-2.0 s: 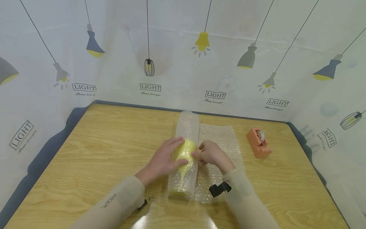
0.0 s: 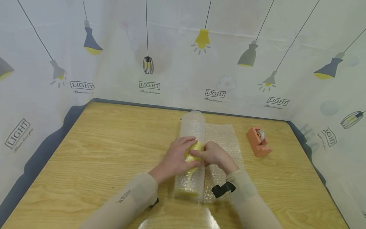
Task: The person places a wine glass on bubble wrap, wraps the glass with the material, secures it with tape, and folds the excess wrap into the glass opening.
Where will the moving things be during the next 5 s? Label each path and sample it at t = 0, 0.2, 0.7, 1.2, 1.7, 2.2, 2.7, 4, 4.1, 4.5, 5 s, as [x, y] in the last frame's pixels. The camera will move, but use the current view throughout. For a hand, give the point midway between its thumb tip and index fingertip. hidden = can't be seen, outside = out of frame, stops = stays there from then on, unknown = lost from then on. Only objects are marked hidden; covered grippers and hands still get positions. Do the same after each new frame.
yellow wine glass: [191, 164] [192, 164] [193, 163] [194, 163] [195, 162] [196, 163] [197, 163] [201, 164] [201, 164] [204, 165] [206, 166]
bubble wrap sheet: [200, 159] [200, 159] [201, 159] [202, 160] [203, 159] [203, 160] [204, 160] [207, 159] stops
left hand: [199, 150] [197, 149] [188, 150] [191, 151] [194, 152] [196, 151] [196, 149] [200, 153] [201, 153] [205, 154] [208, 154]
right hand: [195, 154] [196, 153] [198, 154] [202, 151] [203, 149] [204, 151] [206, 150] [213, 154] [213, 154] [214, 152] [211, 153]

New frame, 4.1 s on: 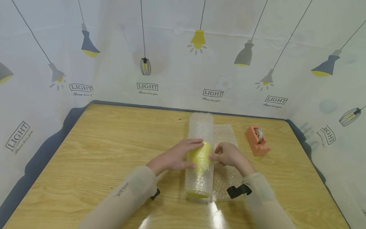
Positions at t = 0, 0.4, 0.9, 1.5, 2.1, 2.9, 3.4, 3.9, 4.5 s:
yellow wine glass: [200, 164] [202, 164] [204, 165] [205, 165] [203, 163] [205, 164] [207, 164] [208, 165] [202, 164]
left hand: [199, 153] [203, 153] [206, 154] [204, 153] [198, 151] [202, 153] [205, 153] [207, 153] [202, 153]

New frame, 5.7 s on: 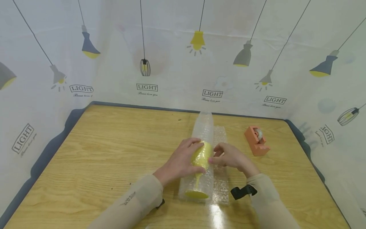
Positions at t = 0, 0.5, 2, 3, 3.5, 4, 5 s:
yellow wine glass: [200, 165] [203, 166] [205, 166] [208, 166] [209, 167] [211, 167] [204, 165]
bubble wrap sheet: [203, 158] [205, 159] [206, 159] [209, 159] [211, 159] [212, 159] [204, 158]
right hand: [210, 154] [208, 154] [211, 155] [215, 154] [217, 158] [219, 159] [211, 158]

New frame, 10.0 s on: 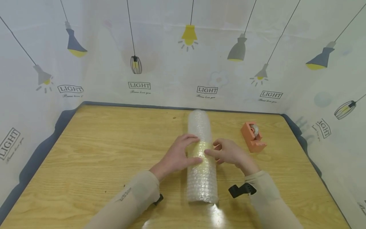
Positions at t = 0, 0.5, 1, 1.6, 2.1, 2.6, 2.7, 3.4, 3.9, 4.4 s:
yellow wine glass: [201, 164] [204, 165] [206, 166] [205, 165] [202, 165] [202, 165] [202, 165] [205, 165] [207, 164] [209, 165]
left hand: [201, 148] [205, 148] [208, 148] [205, 150] [200, 150] [200, 151] [200, 151] [206, 152] [210, 152] [212, 152]
right hand: [208, 148] [206, 150] [208, 150] [209, 150] [208, 148] [208, 148] [208, 148] [215, 148] [212, 153] [211, 156]

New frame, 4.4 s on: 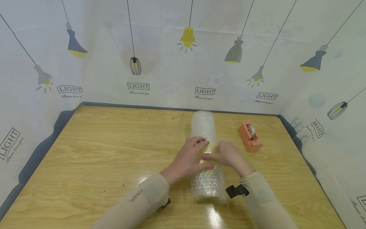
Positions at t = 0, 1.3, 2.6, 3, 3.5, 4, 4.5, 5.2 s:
yellow wine glass: [207, 164] [202, 164] [204, 164] [204, 164] [198, 164] [200, 164] [200, 165] hidden
bubble wrap sheet: [206, 156] [202, 157] [204, 159] [205, 159] [198, 158] [201, 159] [201, 159] hidden
left hand: [210, 151] [196, 151] unknown
right hand: [208, 155] [206, 155] [211, 158] [211, 157] [206, 158] [209, 160] [213, 155] [240, 138]

